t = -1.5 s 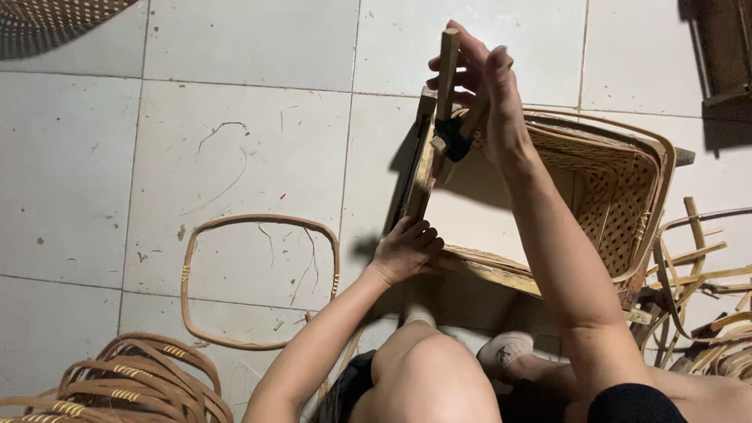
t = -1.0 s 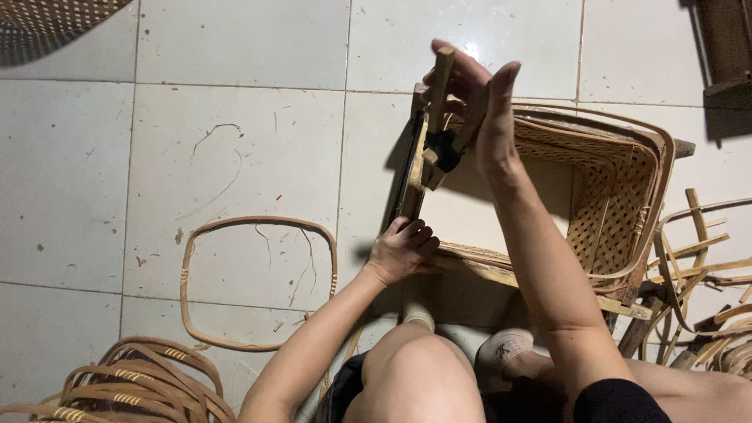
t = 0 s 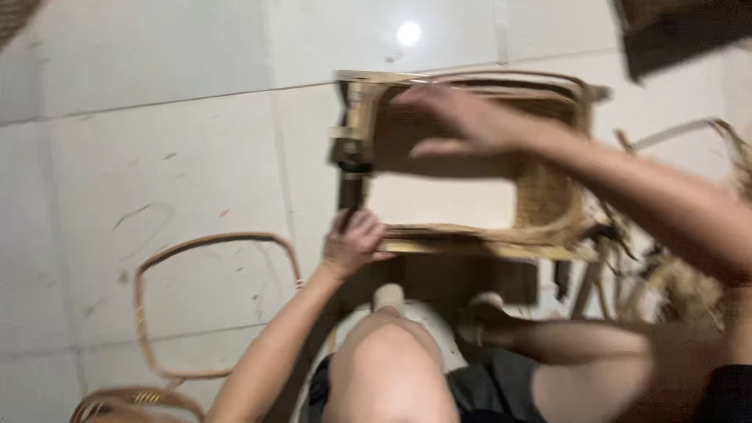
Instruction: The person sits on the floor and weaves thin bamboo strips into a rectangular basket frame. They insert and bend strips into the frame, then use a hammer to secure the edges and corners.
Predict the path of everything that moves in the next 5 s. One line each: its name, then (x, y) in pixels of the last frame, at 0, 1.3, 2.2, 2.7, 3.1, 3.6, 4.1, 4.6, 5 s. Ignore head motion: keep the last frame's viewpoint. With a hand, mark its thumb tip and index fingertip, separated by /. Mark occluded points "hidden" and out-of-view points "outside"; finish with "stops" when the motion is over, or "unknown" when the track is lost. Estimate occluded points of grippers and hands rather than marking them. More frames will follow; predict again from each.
woven basket in wooden frame: (464, 165) (452, 160) (454, 150) (458, 148) (468, 144) stops
thin bamboo rim hoop: (488, 74) (488, 74) (458, 65) (470, 66) (475, 68) (458, 80) (460, 117) stops
left hand: (387, 256)/(375, 233) (383, 251)/(364, 227) (383, 247)/(363, 227) (462, 248)/(464, 220) (473, 152)/(479, 125) (448, 84)/(447, 79) (445, 120)/(451, 116) stops
right hand: (417, 154)/(398, 98) (560, 153)/(569, 146) (586, 136)/(576, 127) (547, 224)/(558, 196) (538, 246)/(535, 209) (573, 193)/(578, 137) (569, 191)/(576, 138) (556, 184)/(577, 137) (560, 182)/(564, 138)

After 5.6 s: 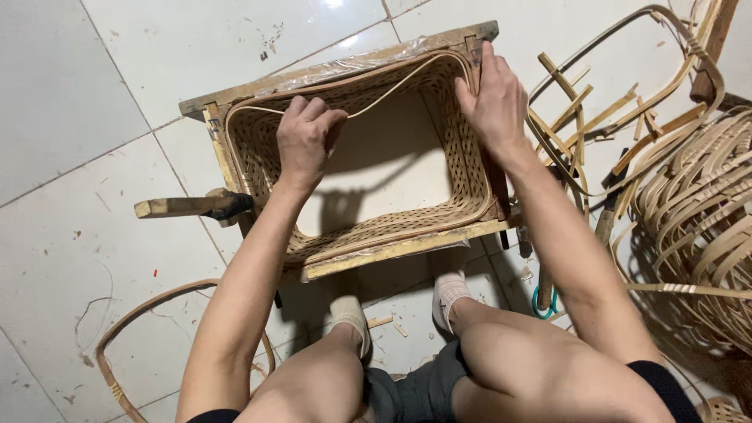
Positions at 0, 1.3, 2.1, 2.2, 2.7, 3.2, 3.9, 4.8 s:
thin bamboo rim hoop: (348, 116) (335, 129) (330, 122) (330, 117) (343, 117) (352, 109) (356, 91) (351, 97)
left hand: (341, 119)/(342, 113) (226, 158)/(212, 146) (239, 142)/(216, 153) (236, 137)/(215, 153) (267, 145)/(234, 103) (385, 106)/(345, 54) (387, 92)/(347, 68) (378, 101)/(335, 71)
right hand: (460, 78)/(482, 36) (337, 127)/(337, 123) (334, 116)/(330, 117) (332, 107)/(326, 109) (357, 248)/(363, 236) (350, 249)/(358, 235) (346, 240)/(356, 227) (350, 239)/(360, 230)

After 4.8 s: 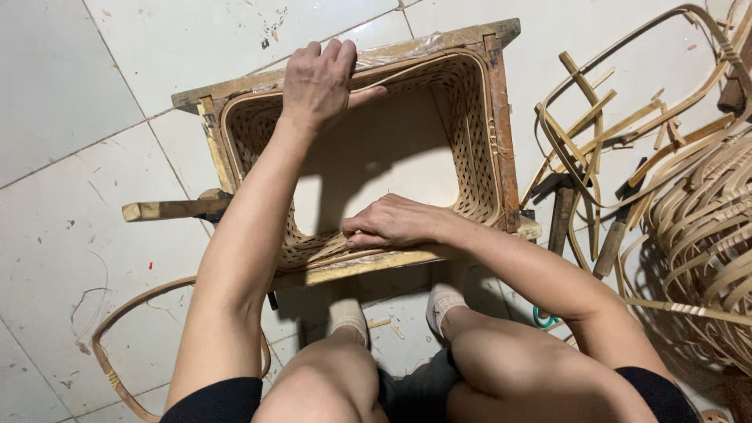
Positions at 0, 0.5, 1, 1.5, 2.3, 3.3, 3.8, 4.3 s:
woven basket in wooden frame: (362, 159) (359, 164) (357, 162) (357, 169) (369, 176) (361, 181) (345, 222) (357, 205)
thin bamboo rim hoop: (355, 89) (360, 92) (360, 94) (341, 111) stops
left hand: (384, 94)/(338, 60) (369, 86)/(359, 85) (360, 89)/(360, 87) (399, 241)/(398, 231) (339, 250)/(340, 238) (276, 263)/(282, 253) (397, 284)/(403, 254) (412, 290)/(406, 240)
right hand: (348, 246)/(360, 235) (479, 63)/(485, 47) (470, 75)/(477, 61) (498, 200)/(519, 203) (466, 230)/(456, 213) (341, 273)/(322, 253) unknown

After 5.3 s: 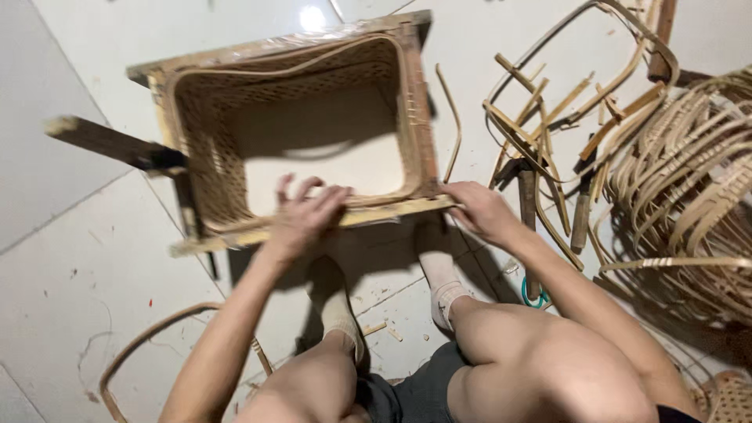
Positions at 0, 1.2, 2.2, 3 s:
woven basket in wooden frame: (300, 132) (319, 189) (296, 187) (307, 184)
bamboo brace strip: hidden hidden (412, 171) (395, 174)
left hand: (335, 214)/(348, 185) (417, 237)/(414, 226) (402, 163)/(404, 156) (387, 165)/(386, 153)
right hand: (448, 213)/(442, 190) (643, 292)/(651, 281) (223, 63)/(237, 62) (268, 105)/(242, 78)

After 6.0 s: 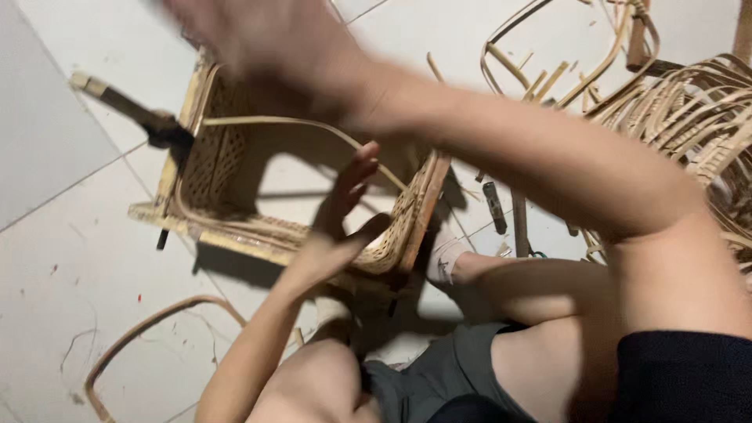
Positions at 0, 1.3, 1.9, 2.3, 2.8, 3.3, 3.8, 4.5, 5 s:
woven basket in wooden frame: (303, 165) (303, 165) (303, 165) (305, 165) (309, 126) (327, 124) (324, 126) (326, 114) (329, 120)
thin bamboo rim hoop: hidden (313, 75) (313, 75) (313, 75) (313, 75) (313, 75) (313, 75) (313, 75) (325, 45)
bamboo brace strip: hidden (213, 147) (228, 148) (339, 108) stops
hammer with wooden handle: (519, 223) (519, 223) (519, 223) (519, 223) (519, 223) (521, 195) (543, 152) (499, 79) (465, 12)
left hand: (382, 225)/(370, 166) (379, 194)/(384, 204) (384, 181)/(380, 186) (311, 248)/(317, 203) (310, 225)/(312, 184) (370, 220)/(357, 174) (372, 221)/(359, 178) (367, 113)/(338, 65) (340, 50)/(300, 27)
right hand: (143, 49)/(161, 34) (243, 147)/(235, 137) (257, 151)/(251, 137) (442, 198)/(437, 189) (428, 152)/(423, 144) (504, 172)/(521, 159) (500, 155)/(493, 129) (472, 96)/(453, 66) (459, 37)/(455, 18)

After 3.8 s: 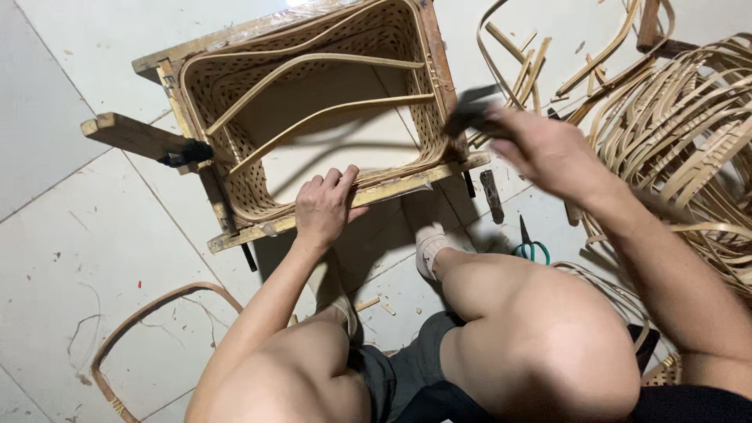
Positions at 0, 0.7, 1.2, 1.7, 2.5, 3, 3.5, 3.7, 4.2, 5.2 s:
woven basket in wooden frame: (315, 115) (316, 104) (321, 109) (313, 105) (317, 110) (317, 108) (316, 109) (316, 99) stops
thin bamboo rim hoop: (296, 45) (296, 45) (315, 29) (298, 47) (298, 47) (298, 47) (298, 47) (298, 47) (304, 24) (307, 28)
short bamboo strip: (508, 107) (508, 107) (508, 107) (508, 107) (506, 107) (427, 112) (414, 109) (415, 110) (416, 112) (403, 80)
hammer with wooden handle: (535, 147) (488, 68) outside (525, 168) (507, 169) stops
left hand: (366, 213)/(352, 169) (359, 102)/(328, 51) (331, 34)/(290, 10) (389, 196)/(371, 158) (387, 202)/(372, 168) (390, 198)/(374, 166) (393, 200)/(376, 171) (387, 153)/(369, 113) (327, 3)/outside (328, 70)/(326, 39)
right hand: (496, 148)/(489, 119) (467, 84)/(448, 52) (457, 19)/outside (521, 158)/(543, 150) (527, 48)/(523, 43) outside outside/(379, 17) (373, 1)/(379, 21) (366, 10)/(377, 28) outside

